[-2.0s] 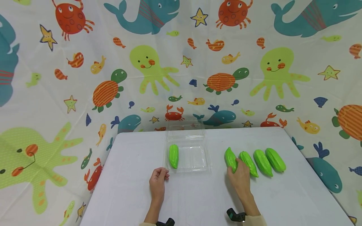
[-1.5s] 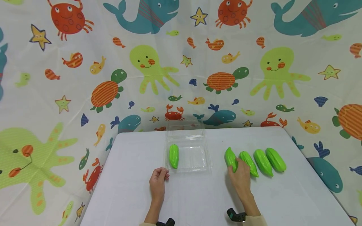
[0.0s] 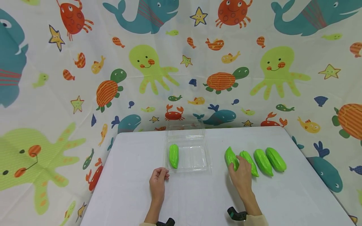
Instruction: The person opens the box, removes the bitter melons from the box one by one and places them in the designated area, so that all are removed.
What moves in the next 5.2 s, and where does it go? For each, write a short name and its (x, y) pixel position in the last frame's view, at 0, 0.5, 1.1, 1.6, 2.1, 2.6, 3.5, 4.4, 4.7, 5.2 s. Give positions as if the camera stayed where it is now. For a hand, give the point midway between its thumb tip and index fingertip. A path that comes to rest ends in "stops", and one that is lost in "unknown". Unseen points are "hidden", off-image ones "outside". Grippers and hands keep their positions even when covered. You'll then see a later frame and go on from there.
right hand: (232, 161) (232, 161) (231, 161) (230, 162) (230, 161) (227, 160) (222, 159) (215, 159) (213, 158) (209, 159)

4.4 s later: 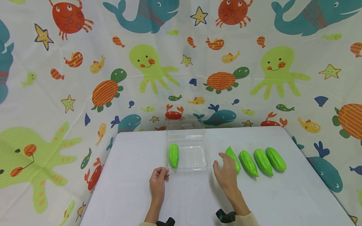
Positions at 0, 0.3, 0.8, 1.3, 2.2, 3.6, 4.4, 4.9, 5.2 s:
right hand: (215, 158) (213, 158) (209, 159) (206, 158) (198, 157) (186, 158) (183, 158) (180, 158) (179, 158)

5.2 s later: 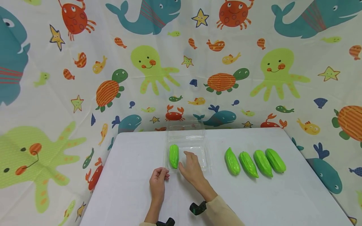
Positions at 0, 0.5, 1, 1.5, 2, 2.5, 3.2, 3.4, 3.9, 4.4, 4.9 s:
right hand: (179, 158) (176, 157) (174, 158) (173, 158) (171, 157) (170, 157) (170, 157) (171, 157) (172, 156) stops

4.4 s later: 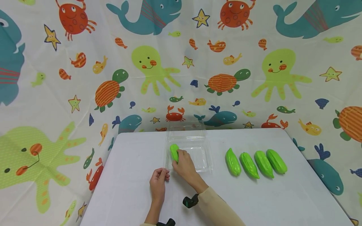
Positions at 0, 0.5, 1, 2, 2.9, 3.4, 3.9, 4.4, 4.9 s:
green bitter melon: (175, 155) (177, 154) (178, 153) (183, 151) (185, 151) (187, 152) (187, 153) (188, 153) (189, 156)
right hand: (173, 157) (175, 156) (176, 154) (181, 154) (183, 155) (185, 155) (186, 156) (186, 157) (187, 159)

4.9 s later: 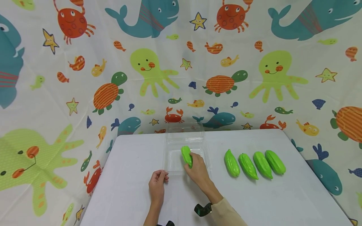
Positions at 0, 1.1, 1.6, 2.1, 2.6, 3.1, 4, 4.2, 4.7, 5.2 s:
green bitter melon: (187, 157) (195, 154) (201, 151) (209, 151) (212, 152) (212, 155) (212, 164) stops
left hand: (161, 173) (161, 172) (161, 172) (160, 172) (158, 169) (157, 167) (155, 167) stops
right hand: (186, 160) (193, 157) (200, 155) (207, 154) (210, 155) (211, 158) (210, 167) stops

